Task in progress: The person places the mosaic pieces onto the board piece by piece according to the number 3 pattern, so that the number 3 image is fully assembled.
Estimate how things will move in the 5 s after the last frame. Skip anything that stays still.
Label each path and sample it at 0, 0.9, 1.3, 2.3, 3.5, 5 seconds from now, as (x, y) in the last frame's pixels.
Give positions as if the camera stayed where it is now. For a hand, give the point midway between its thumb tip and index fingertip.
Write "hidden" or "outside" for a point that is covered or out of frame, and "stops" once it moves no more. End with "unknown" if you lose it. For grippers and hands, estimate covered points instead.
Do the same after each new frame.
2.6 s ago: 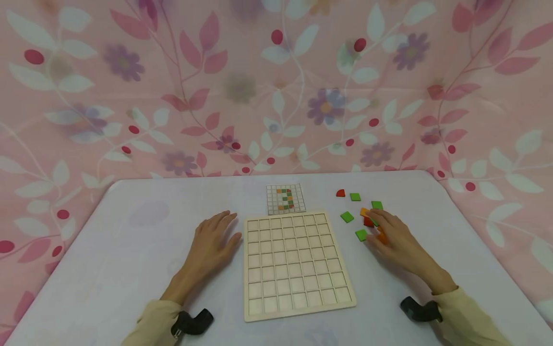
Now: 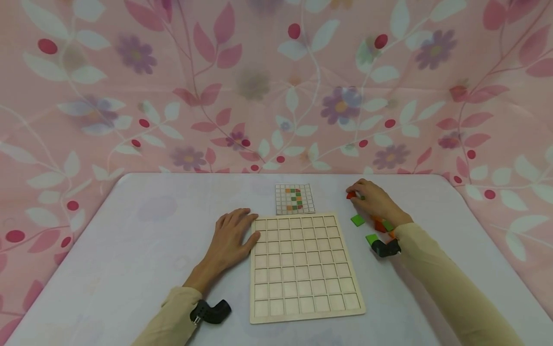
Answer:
red quarter-circle mosaic piece: (351, 195) (350, 194) (351, 194) (343, 201) (328, 218) (315, 231)
right hand: (348, 196) (348, 197) (347, 198) (339, 206) (322, 224) (308, 235)

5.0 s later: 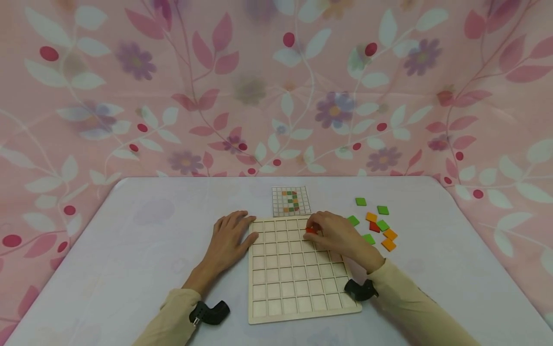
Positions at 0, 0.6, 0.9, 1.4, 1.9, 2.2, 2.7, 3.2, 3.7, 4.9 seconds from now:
right hand: (305, 236) (301, 235) (300, 236) (300, 236) (300, 236) (299, 236) (300, 236) (305, 232) (322, 218) (377, 198)

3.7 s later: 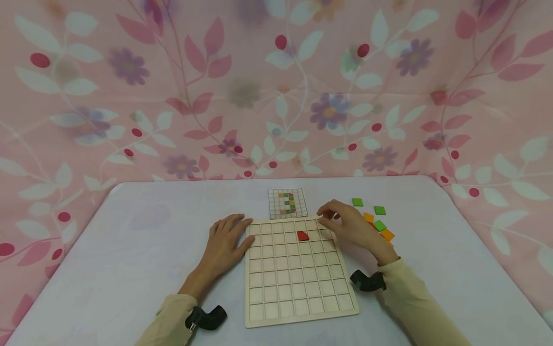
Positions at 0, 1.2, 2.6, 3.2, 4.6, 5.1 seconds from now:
green square mosaic piece: (379, 210) (379, 210) (379, 210) (379, 209) (382, 202) (377, 196)
right hand: (318, 220) (373, 198) (383, 211) (381, 212) (385, 203) (380, 198)

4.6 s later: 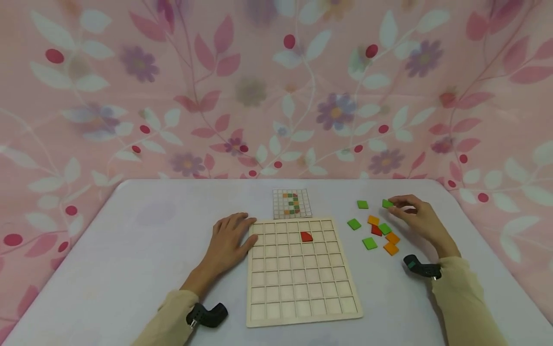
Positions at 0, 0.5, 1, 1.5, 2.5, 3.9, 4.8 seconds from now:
green square mosaic piece: (387, 204) (382, 197) (365, 204) (341, 219) (318, 238) (313, 245) (308, 249)
right hand: (390, 206) (385, 201) (367, 208) (342, 221) (319, 242) (312, 248) (308, 251)

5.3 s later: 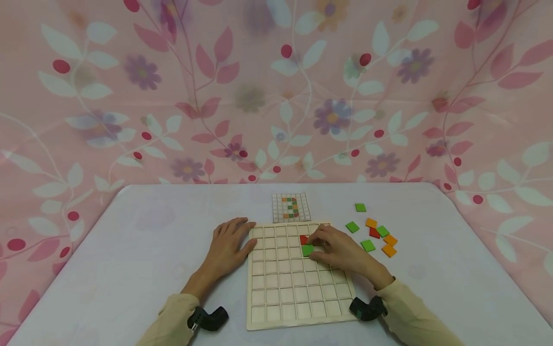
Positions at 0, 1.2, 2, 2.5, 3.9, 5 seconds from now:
right hand: (307, 253) (306, 252) (313, 248) (316, 246) (349, 222) (372, 216)

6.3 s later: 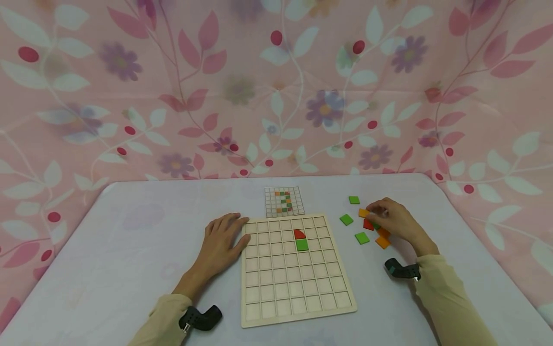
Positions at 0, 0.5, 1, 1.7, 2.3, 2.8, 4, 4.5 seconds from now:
orange square mosaic piece: (364, 213) (364, 213) (365, 213) (358, 211) (341, 219) (335, 222) (314, 247) (309, 255)
right hand: (367, 215) (367, 216) (367, 216) (360, 215) (343, 223) (337, 227) (314, 252) (310, 259)

